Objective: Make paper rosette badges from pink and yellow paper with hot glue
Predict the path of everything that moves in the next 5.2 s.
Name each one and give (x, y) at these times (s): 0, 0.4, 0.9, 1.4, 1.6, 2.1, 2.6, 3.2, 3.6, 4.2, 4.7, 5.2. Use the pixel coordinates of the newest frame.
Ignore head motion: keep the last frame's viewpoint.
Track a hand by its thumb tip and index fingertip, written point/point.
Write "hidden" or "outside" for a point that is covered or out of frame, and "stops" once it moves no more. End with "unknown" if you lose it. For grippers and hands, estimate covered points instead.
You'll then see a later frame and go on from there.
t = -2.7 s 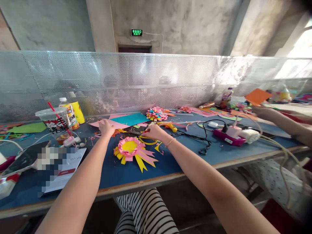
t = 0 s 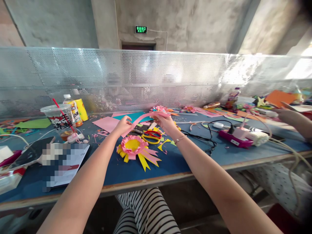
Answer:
long pink paper strip: (137, 121) (137, 128) (131, 123) (129, 111) (129, 106) (131, 119) (134, 120) (127, 122) (121, 121) (127, 120) stops
red and yellow scissors: (149, 135) (148, 135) (147, 134) (154, 122) (155, 126) (152, 128) (151, 127) (151, 130) (152, 135) (154, 137) stops
yellow hot glue gun: (171, 124) (171, 124) (171, 124) (171, 124) (171, 124) (171, 124) (171, 124) (171, 124) (171, 124) (169, 124) (163, 113) (151, 117)
left hand: (131, 126)/(132, 122) (127, 132)/(128, 132) (125, 128)/(125, 129) (122, 121)/(121, 123) (122, 119)/(121, 119) (131, 120)/(130, 119) (134, 121)/(133, 120) (129, 120)/(127, 119) (125, 119)/(122, 117) (128, 119)/(126, 119) stops
right hand: (156, 114)/(153, 114) (149, 138)/(151, 137) (150, 136)/(152, 136) (152, 117)/(152, 127) (148, 124)/(150, 129) (147, 123)/(150, 131) (146, 123)/(150, 131) (147, 129)/(153, 132) (153, 128)/(157, 133) (171, 127)/(172, 126) (163, 118)/(164, 116) (151, 124)/(156, 117)

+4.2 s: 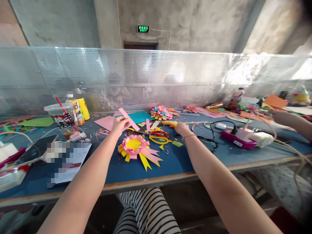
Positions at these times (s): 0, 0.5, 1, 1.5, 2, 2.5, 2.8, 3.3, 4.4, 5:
yellow hot glue gun: (171, 124) (165, 112) (153, 117) (153, 118) (152, 118) (151, 119) (151, 119) (150, 118) (153, 115) (162, 121)
right hand: (172, 127)/(174, 126) (165, 118)/(166, 116) (153, 124)/(158, 117) (154, 124)/(158, 117) (155, 125)/(157, 118) (155, 125)/(156, 118) (155, 124)/(156, 118) (155, 124)/(155, 118) (155, 122)/(158, 118) unknown

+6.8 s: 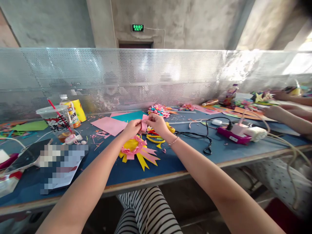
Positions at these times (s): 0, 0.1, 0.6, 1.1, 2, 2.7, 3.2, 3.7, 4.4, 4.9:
long pink paper strip: (144, 123) (144, 123) (145, 122) (146, 123) (146, 120) (146, 119) (146, 120) (134, 115) (116, 117) (121, 118)
yellow hot glue gun: (170, 128) (170, 128) (170, 128) (170, 128) (170, 128) (170, 128) (170, 128) (170, 128) (170, 128) (162, 125)
left hand: (144, 126)/(148, 124) (144, 125)/(148, 124) (143, 125)/(146, 126) (145, 121)/(144, 122) (148, 124)/(143, 125) (147, 122)/(142, 124) (148, 123)/(143, 125) (135, 118)/(132, 120) (118, 119)/(116, 120) (122, 121)/(120, 120)
right hand: (143, 120)/(148, 121) (143, 120)/(149, 121) (142, 121)/(150, 119) (145, 118)/(150, 120) (149, 114)/(152, 118) (147, 117)/(148, 116) (149, 114)/(152, 118) (155, 112)/(153, 117) (175, 116)/(176, 114) (161, 126)/(167, 127)

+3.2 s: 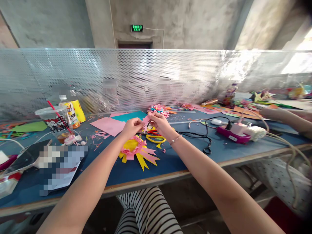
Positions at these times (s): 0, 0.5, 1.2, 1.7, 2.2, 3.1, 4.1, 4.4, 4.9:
long pink paper strip: (146, 120) (134, 115) (116, 118) (121, 118) (126, 121) (129, 120) (131, 125) stops
yellow hot glue gun: (170, 129) (170, 129) (170, 129) (162, 125) (160, 119) (150, 116) stops
left hand: (147, 123)/(143, 125) (135, 118)/(132, 120) (118, 119)/(116, 120) (121, 121)/(120, 121) (125, 121)/(123, 120) (128, 118)/(126, 118) (132, 122)/(130, 122) stops
right hand: (149, 115)/(151, 118) (154, 112)/(153, 117) (175, 116)/(176, 114) (160, 126)/(167, 127) (161, 123)/(162, 122) (152, 123)/(155, 116) (154, 123)/(154, 118) stops

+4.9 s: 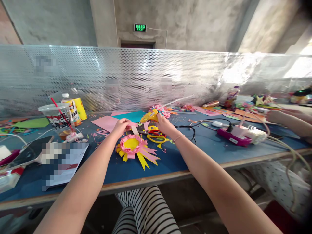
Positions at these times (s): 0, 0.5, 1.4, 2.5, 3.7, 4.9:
pink and yellow paper rosette: (131, 144) (131, 144) (131, 144) (133, 136) (140, 115) (137, 119)
long pink paper strip: (132, 124) (133, 125) (140, 118) (146, 123) (153, 117) (144, 116)
yellow hot glue gun: (150, 116) (150, 116) (166, 128) hidden hidden hidden
left hand: (133, 121)/(130, 121) (134, 121)/(131, 121) (140, 120)/(135, 120) (137, 128)/(138, 123) (134, 118)/(130, 113) (129, 120)/(133, 121)
right hand: (156, 122)/(155, 119) (154, 123)/(155, 117) (142, 123)/(140, 122) (146, 125)/(147, 127) (152, 118)/(152, 119) (152, 119)/(145, 117)

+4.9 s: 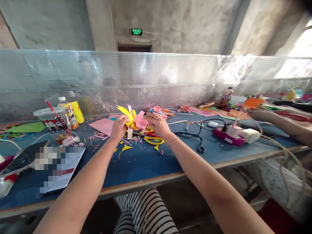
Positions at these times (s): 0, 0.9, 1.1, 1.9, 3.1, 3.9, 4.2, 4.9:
pink and yellow paper rosette: (134, 121) (139, 129) (139, 129) (136, 120) (136, 121) (137, 118) (137, 115) (133, 129)
long pink paper strip: (140, 118) hidden hidden (140, 111) (139, 112) (137, 109) (143, 104) (142, 125)
left hand: (126, 122)/(130, 123) (135, 127)/(134, 118) (135, 126)/(134, 115) (132, 123)/(134, 127) (136, 125)/(136, 129) (130, 120)/(127, 119) (132, 118)/(126, 116) (121, 125)/(125, 125)
right hand: (149, 121)/(141, 119) (149, 126)/(147, 124) (150, 125)/(146, 124) (147, 128)/(140, 121) (144, 130)/(136, 121) (147, 121)/(149, 105) (145, 120)/(151, 106) (149, 126)/(145, 128)

